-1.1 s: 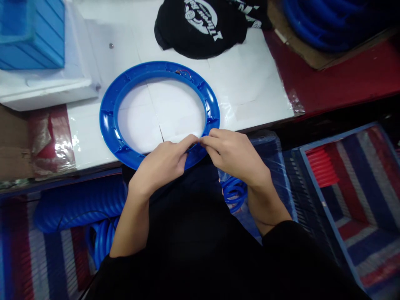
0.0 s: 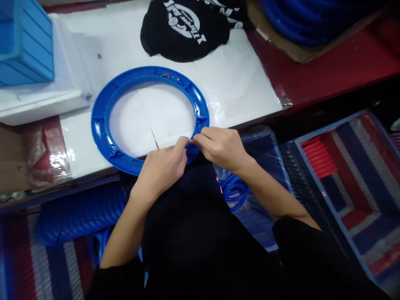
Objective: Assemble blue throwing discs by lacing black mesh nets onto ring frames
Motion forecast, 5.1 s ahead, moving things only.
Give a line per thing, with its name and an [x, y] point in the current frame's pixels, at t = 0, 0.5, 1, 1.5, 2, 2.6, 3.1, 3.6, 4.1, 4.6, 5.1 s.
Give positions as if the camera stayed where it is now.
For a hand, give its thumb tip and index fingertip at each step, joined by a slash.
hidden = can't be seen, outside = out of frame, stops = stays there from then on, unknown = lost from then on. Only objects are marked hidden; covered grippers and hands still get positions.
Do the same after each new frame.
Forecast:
left hand: [183, 152]/[186, 143] [186, 146]/[188, 151] [186, 147]/[189, 152] [184, 148]/[186, 154] [185, 149]/[185, 154] [169, 158]/[175, 147] [146, 163]/[155, 163] [144, 162]/[156, 162] [147, 166]/[159, 164] [169, 157]/[175, 151] [179, 150]/[186, 148]
right hand: [192, 139]/[198, 145] [193, 140]/[196, 145] [193, 142]/[194, 149] [195, 144]/[195, 151] [194, 145]/[190, 148] [194, 145]/[189, 147] [193, 150]/[192, 149] [188, 149]/[180, 152] [186, 150]/[188, 155] [187, 147]/[191, 153] [191, 147]/[190, 150]

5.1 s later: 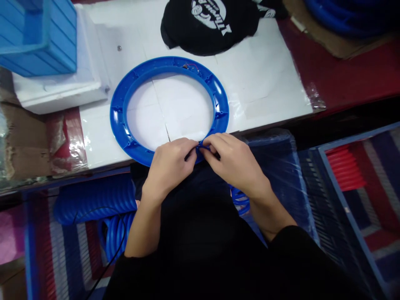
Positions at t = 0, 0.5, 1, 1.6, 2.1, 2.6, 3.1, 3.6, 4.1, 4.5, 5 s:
left hand: [193, 149]/[200, 148] [192, 151]/[198, 152] [190, 151]/[197, 152] [192, 151]/[199, 152] [193, 149]/[200, 152] [195, 149]/[201, 152] [202, 146]/[203, 147] [201, 140]/[208, 144] stops
right hand: [206, 147]/[204, 150] [215, 140]/[210, 147] [206, 137]/[213, 141] [209, 140]/[217, 149] [210, 139]/[215, 151] [211, 138]/[217, 150] [210, 139]/[216, 150] [210, 135]/[217, 144] [211, 135]/[212, 150] [214, 135]/[211, 149] [214, 139]/[210, 139]

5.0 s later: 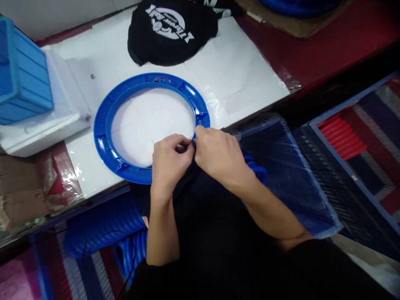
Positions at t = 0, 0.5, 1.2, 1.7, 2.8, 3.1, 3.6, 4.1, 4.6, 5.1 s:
blue plastic ring frame: [152, 128] [152, 129] [154, 126] [154, 124] [144, 132] stops
left hand: [190, 145]/[193, 149] [191, 146]/[192, 149] [190, 148]/[195, 146] [189, 150]/[191, 153] [181, 156]/[187, 149] [178, 155]/[186, 148] [185, 146]/[190, 147] stops
right hand: [200, 142]/[197, 143] [199, 140]/[202, 145] [201, 139]/[207, 142] [200, 125]/[200, 130] [198, 141]/[196, 148] [192, 129]/[193, 139] [195, 132]/[197, 141] [193, 126]/[196, 133] [197, 142]/[198, 151] [200, 132]/[201, 140]

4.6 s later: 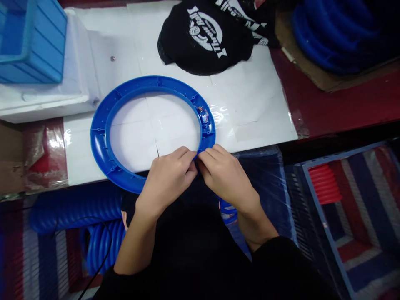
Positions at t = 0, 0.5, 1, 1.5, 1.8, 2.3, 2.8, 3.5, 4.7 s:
right hand: [201, 159]/[199, 168] [207, 152]/[205, 159] [203, 143]/[202, 152] [208, 157]/[201, 166] [209, 147]/[207, 155] [209, 140]/[206, 149] [210, 145]/[206, 151] [204, 143]/[203, 148] [212, 129]/[205, 137]

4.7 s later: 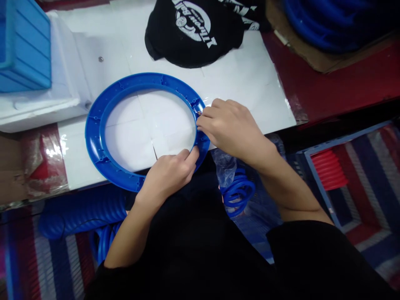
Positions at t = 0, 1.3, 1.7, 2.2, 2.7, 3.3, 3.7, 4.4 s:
blue plastic ring frame: [148, 133] [148, 136] [143, 145] [140, 133] [181, 116] [176, 131] [163, 139] [166, 142]
black mesh net with white logo: [193, 27] [193, 27] [193, 27] [193, 27] [193, 27] [193, 27] [181, 28] [134, 37]
left hand: [189, 161]/[196, 148] [180, 172]/[194, 155] [98, 150]/[90, 121] [133, 172]/[136, 177] [214, 162]/[219, 147] [184, 168]/[183, 160] [179, 176]/[174, 167] [139, 2]/outside
right hand: [206, 122]/[201, 131] [212, 143]/[205, 129] [211, 157]/[214, 138] [205, 158]/[201, 142] [354, 95]/[329, 93] outside [168, 45]/[173, 37] outside

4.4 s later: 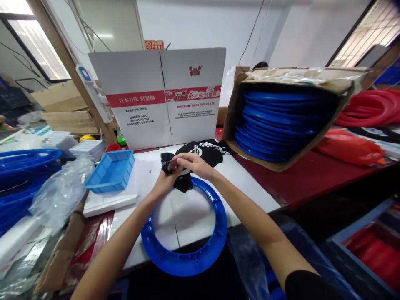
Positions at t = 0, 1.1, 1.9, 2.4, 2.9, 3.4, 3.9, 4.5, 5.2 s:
black mesh net with white logo: [179, 170] [168, 183] [186, 211] [189, 217] [187, 218] [186, 213] [186, 214] [190, 217] [183, 217]
left hand: [184, 165]/[181, 159] [155, 171]/[158, 173] [171, 200]/[166, 184] [188, 237]/[189, 214] [190, 204]/[182, 192] [179, 185]/[180, 187] [177, 190]/[183, 186] [189, 222]/[186, 210] [179, 200]/[178, 199]
right hand: [175, 160]/[171, 164] [201, 148]/[201, 141] [184, 188]/[182, 186] [188, 185]/[188, 190] [188, 191]/[196, 193] [190, 184]/[197, 186] [191, 186]/[198, 187] [199, 186]/[196, 180] [191, 183]/[185, 180]

